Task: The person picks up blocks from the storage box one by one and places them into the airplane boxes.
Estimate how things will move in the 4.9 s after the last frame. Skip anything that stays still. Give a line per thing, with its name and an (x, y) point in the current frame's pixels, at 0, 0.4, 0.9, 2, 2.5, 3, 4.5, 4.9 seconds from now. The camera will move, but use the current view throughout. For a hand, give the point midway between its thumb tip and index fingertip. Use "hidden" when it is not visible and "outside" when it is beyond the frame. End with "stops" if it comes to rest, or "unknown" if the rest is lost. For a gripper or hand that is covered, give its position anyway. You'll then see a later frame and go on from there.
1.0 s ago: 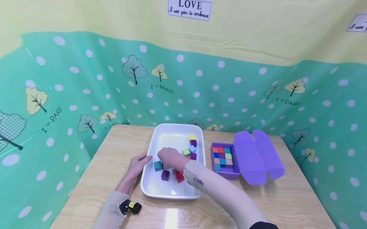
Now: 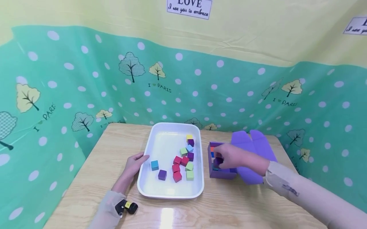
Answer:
teal block: (155, 165) (155, 165) (155, 165) (155, 165) (155, 165) (155, 165) (159, 160) (189, 152)
right hand: (217, 164) (223, 166) (221, 167) (217, 169) (220, 167) (202, 159) (155, 161) (186, 155)

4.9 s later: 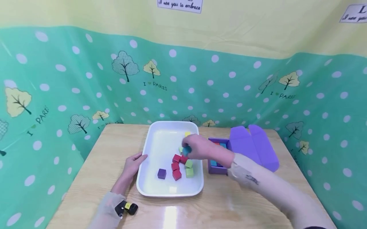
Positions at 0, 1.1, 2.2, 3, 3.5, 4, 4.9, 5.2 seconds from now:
teal block: (187, 150) (225, 156) (224, 162) stops
right hand: (184, 153) (223, 158) (225, 162) (225, 163) (223, 164) (186, 165) (157, 179) (162, 172)

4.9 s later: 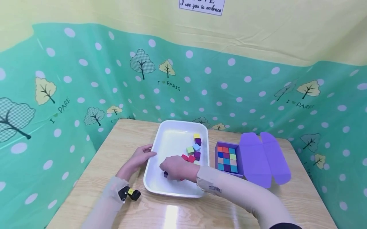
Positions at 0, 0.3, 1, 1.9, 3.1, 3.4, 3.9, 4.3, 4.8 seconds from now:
dark purple block: (166, 174) (171, 167) (222, 143) (220, 146) stops
light green block: (190, 151) (190, 151) (190, 151) (190, 151) (190, 151) (190, 151) (195, 147) (200, 145) (206, 140)
right hand: (164, 176) (170, 170) (221, 144) (220, 147) (212, 142) (192, 144) (187, 150) (185, 150) (204, 143)

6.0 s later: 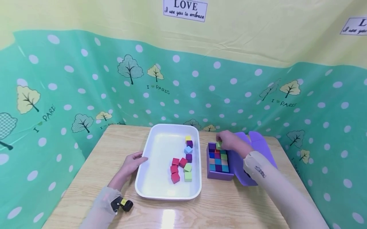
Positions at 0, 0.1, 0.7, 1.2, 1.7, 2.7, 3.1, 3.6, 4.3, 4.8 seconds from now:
yellow block: (189, 139) (189, 139) (189, 139) (189, 139) (189, 139) hidden hidden (189, 136) (224, 142) (227, 145)
right hand: (218, 145) (217, 146) (215, 148) (215, 149) (206, 144) (183, 141) (180, 139) (185, 138) (220, 145) (224, 147)

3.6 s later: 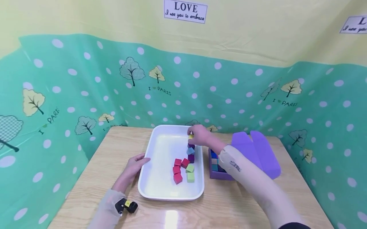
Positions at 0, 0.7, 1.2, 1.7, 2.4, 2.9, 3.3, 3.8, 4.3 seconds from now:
yellow block: (191, 136) (225, 142) (228, 145) (226, 146) (225, 148) stops
right hand: (187, 139) (222, 145) (226, 147) (225, 147) (224, 150) (223, 150) (212, 143) (188, 138) (185, 142)

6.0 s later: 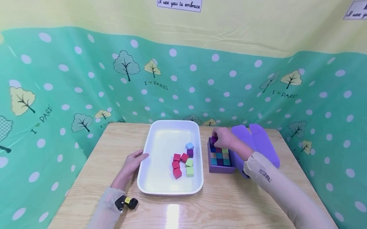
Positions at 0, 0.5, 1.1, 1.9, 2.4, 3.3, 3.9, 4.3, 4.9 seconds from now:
dark purple block: (214, 139) (213, 146) (213, 146) (213, 147) hidden hidden (213, 148) stops
light blue block: (190, 146) (190, 146) (190, 146) (190, 146) (190, 146) (196, 140) (201, 136) (214, 140) (220, 145)
right hand: (213, 142) (213, 148) (212, 147) (211, 150) (195, 144) (184, 145) (200, 140) (214, 143) (220, 146)

